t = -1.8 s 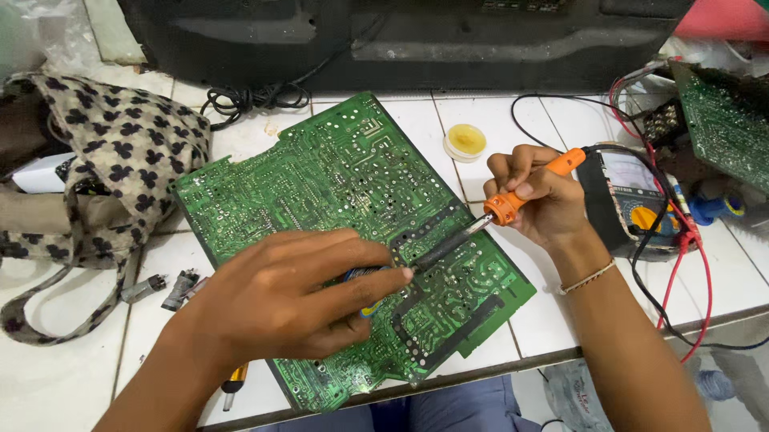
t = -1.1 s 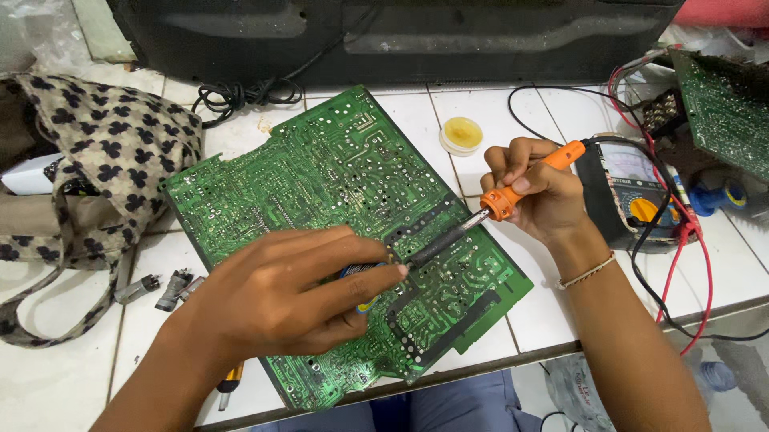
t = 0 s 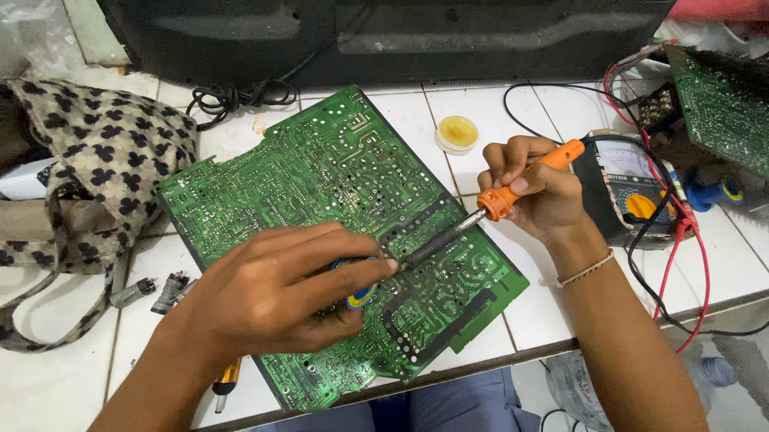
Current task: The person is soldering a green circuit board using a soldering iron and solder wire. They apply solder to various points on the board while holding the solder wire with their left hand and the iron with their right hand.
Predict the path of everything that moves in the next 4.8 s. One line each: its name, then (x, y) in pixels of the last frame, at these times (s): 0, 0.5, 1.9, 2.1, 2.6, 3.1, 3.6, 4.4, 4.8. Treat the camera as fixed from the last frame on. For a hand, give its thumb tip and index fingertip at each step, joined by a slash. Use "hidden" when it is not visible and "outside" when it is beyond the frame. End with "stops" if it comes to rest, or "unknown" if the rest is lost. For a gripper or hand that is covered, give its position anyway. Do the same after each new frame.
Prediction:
blue and yellow solder wire spool: (353, 284) (348, 272) (357, 285) (358, 286) (351, 272) (346, 262) (341, 246) (347, 252) (360, 295)
left hand: (366, 299)/(386, 268) (365, 282)/(377, 256) (365, 289)/(383, 265) (367, 287)/(383, 266) (364, 286)/(371, 249) (358, 266)/(364, 239) (354, 252)/(356, 220) (362, 269)/(361, 231) (365, 318)/(379, 270)

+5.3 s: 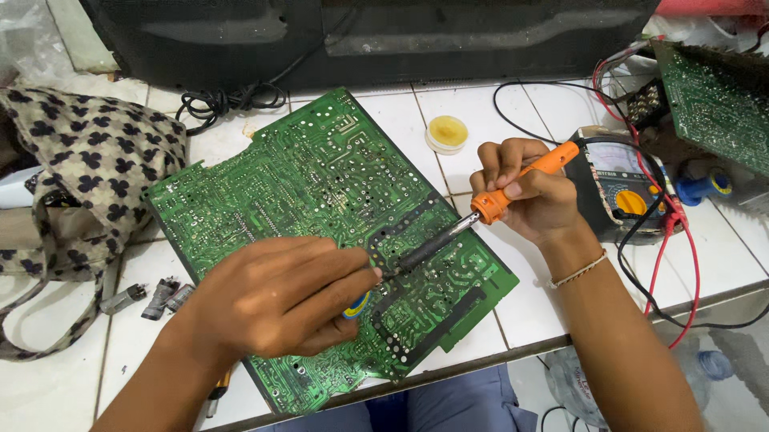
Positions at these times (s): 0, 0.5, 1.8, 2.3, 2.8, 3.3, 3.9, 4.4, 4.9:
blue and yellow solder wire spool: (353, 302) (358, 304) (358, 302) (359, 300) (359, 300) (360, 299) (345, 277) (325, 249) (315, 239)
left hand: (361, 321)/(367, 279) (363, 323)/(377, 280) (362, 312)/(373, 277) (362, 316)/(376, 276) (366, 316)/(372, 275) (365, 320)/(373, 276) (361, 300)/(360, 252) (341, 253)/(339, 223) (334, 245)/(326, 213)

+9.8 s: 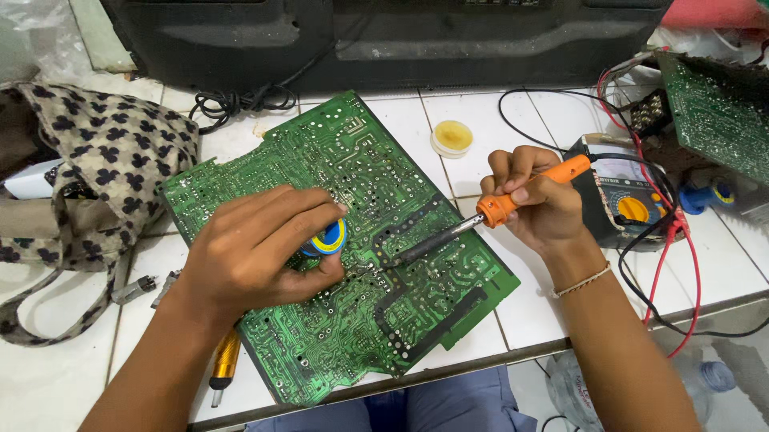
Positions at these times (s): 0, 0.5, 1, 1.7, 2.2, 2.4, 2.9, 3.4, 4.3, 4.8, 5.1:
blue and yellow solder wire spool: (324, 236) (324, 238) (325, 236) (325, 246) (325, 244) (324, 243) (325, 243) (324, 243) (330, 257) stops
left hand: (343, 247)/(338, 212) (341, 245)/(339, 213) (340, 244)/(338, 212) (340, 257)/(343, 222) (335, 253)/(334, 233) (337, 255)/(331, 233) (338, 256)/(333, 231) (330, 259)/(333, 238) (336, 269)/(337, 248) (339, 269)/(338, 249) (338, 265)/(339, 242)
right hand: (516, 197)/(522, 195) (519, 197)/(522, 195) (514, 194)/(519, 191) (509, 198)/(515, 192) (510, 202)/(514, 198) (510, 203)/(513, 198) (509, 206)/(515, 200) (512, 212)/(519, 205) (511, 206)/(515, 202) stops

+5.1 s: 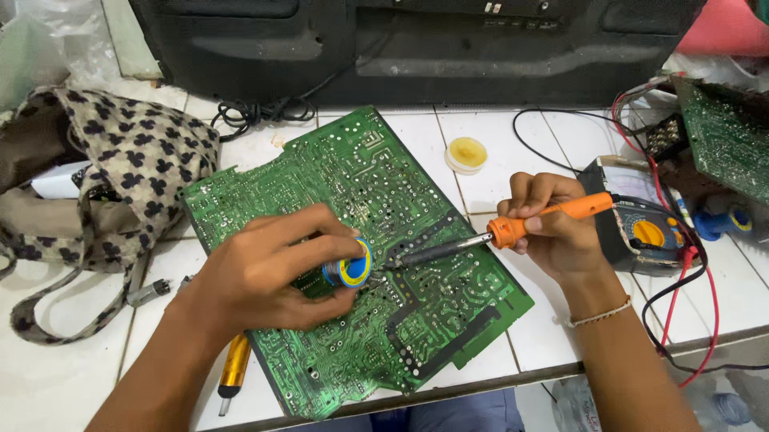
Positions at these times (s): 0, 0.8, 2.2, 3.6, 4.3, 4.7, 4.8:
left hand: (354, 276)/(356, 254) (354, 280)/(355, 264) (347, 280)/(347, 260) (354, 271)/(344, 258) (353, 268)/(341, 268) stops

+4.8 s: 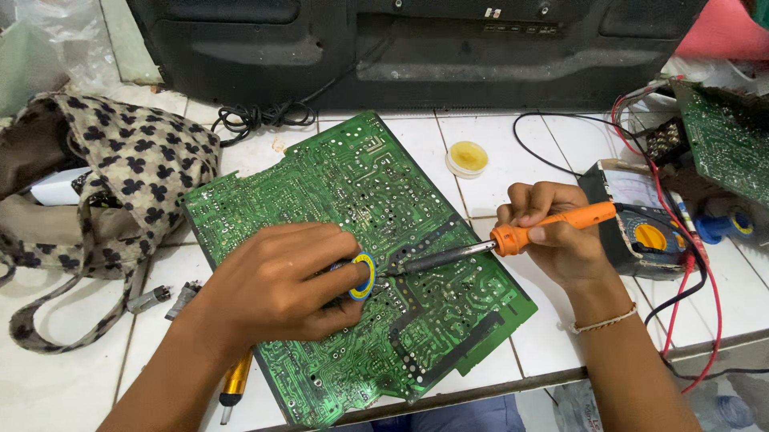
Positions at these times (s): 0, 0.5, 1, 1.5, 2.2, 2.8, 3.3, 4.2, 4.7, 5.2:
blue and yellow solder wire spool: (356, 277) (358, 277) (353, 272) (349, 270) (350, 273) (357, 279) (359, 280) (329, 232) (335, 242) (335, 245)
left hand: (359, 276)/(350, 276) (361, 276)/(350, 276) (358, 275)/(343, 273) (359, 277)/(341, 272) (358, 278)/(343, 273) (360, 277)/(344, 283) (361, 278)/(346, 285) (351, 244)/(329, 227) (351, 251)/(332, 235) (354, 253)/(333, 238)

